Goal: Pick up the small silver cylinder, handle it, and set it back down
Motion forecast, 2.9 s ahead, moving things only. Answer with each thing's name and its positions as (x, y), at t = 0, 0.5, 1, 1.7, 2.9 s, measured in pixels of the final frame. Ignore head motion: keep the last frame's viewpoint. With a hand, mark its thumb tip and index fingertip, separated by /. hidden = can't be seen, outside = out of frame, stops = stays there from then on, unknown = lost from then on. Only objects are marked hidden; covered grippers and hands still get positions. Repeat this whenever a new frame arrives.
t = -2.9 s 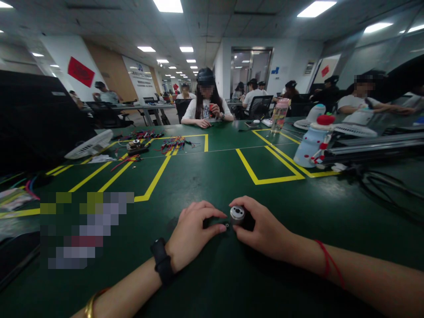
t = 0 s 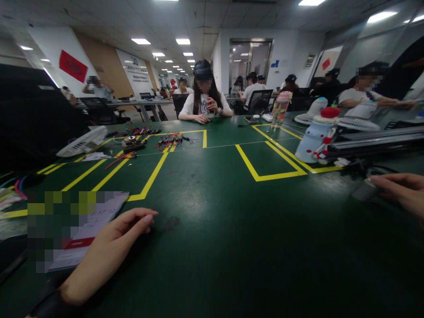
small silver cylinder: (364, 190) (364, 187) (365, 183) (234, 219) (244, 215)
tiny metal nut: (369, 180) hidden hidden (233, 214) (229, 228)
left hand: (153, 218)/(155, 213) (152, 218)/(154, 214) (155, 218)/(156, 213) (185, 218)/(190, 211) (191, 209)/(196, 207)

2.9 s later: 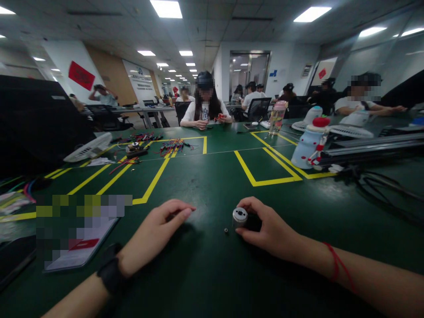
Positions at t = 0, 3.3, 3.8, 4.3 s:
small silver cylinder: (239, 218) (359, 194) (359, 194) hidden
left hand: (190, 212)/(195, 211) (159, 218)/(162, 218) stops

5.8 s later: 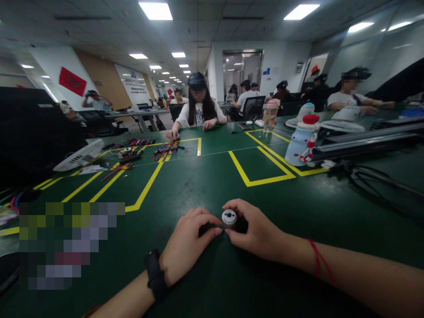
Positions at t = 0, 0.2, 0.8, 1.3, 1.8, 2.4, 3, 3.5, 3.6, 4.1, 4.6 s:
small silver cylinder: (229, 219) (249, 206) (348, 187) (348, 187) (348, 187) (348, 187) (354, 185) (249, 206) (228, 219) (223, 220) (228, 219)
tiny metal nut: (222, 230) (221, 230) (221, 230) (294, 173) (351, 178) (353, 177) hidden hidden hidden (219, 215) (222, 231)
left hand: (220, 228)/(223, 227) (186, 221)/(191, 218) (147, 225)/(150, 223) (148, 227)/(151, 225) (147, 228)/(149, 225) (147, 229)/(150, 227) (146, 230)/(149, 228) (149, 229)/(152, 226) (148, 229)/(151, 227) (212, 220)/(219, 214) (219, 226)/(221, 226)
right hand: (230, 232)/(224, 213) (252, 213)/(246, 193) (285, 203)/(283, 186) (298, 178)/(295, 175) (354, 177)/(361, 177) (358, 177)/(362, 179) (347, 190)/(360, 180) (257, 213)/(253, 196) (236, 227)/(229, 211) (225, 235)/(223, 203) (230, 230)/(223, 210)

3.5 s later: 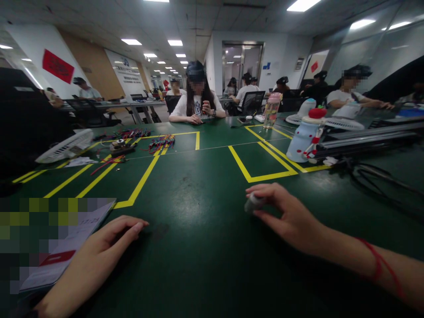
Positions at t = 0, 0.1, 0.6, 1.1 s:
small silver cylinder: (254, 203) (232, 217) (225, 218) (230, 217)
tiny metal nut: hidden hidden (222, 213) (224, 229)
left hand: (144, 227)/(148, 224) (143, 227)/(147, 224) (215, 218)/(222, 212) (221, 224)/(223, 224)
right hand: (262, 211)/(258, 193) (240, 226)/(232, 208) (228, 233)/(225, 200) (233, 228)/(225, 207)

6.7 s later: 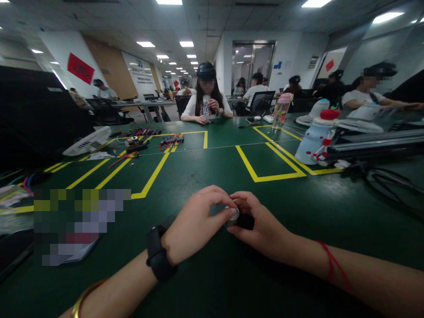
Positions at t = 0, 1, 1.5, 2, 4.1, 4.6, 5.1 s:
small silver cylinder: (233, 216) (292, 189) (368, 187) (368, 187) (368, 187) (339, 183) (229, 215)
left hand: (234, 211)/(238, 212) (174, 207)/(180, 205) (145, 210)/(148, 212) (148, 214)/(150, 214) (148, 217)/(152, 216) (151, 216)/(154, 215) (164, 218)/(168, 214)
right hand: (232, 232)/(229, 199) (291, 199)/(290, 178) (316, 192)/(320, 174) (229, 215)/(226, 217) unknown

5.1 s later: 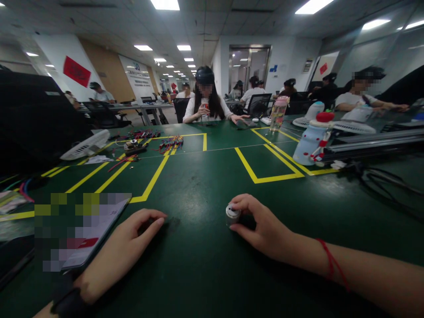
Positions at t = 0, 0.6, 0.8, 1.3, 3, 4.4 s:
small silver cylinder: (233, 216) (236, 215) (235, 214) (270, 194) (363, 190) hidden
tiny metal nut: hidden hidden (220, 203) (224, 221) (367, 181) hidden
left hand: (168, 221)/(171, 217) (230, 203)/(232, 208) (221, 206)/(223, 209) (186, 212)/(189, 206) (154, 220)/(157, 219) (154, 223)/(157, 220)
right hand: (236, 229)/(233, 208) (235, 228)/(234, 199) (236, 228)/(233, 199) (272, 202)/(270, 182) (373, 181)/(379, 183) unknown

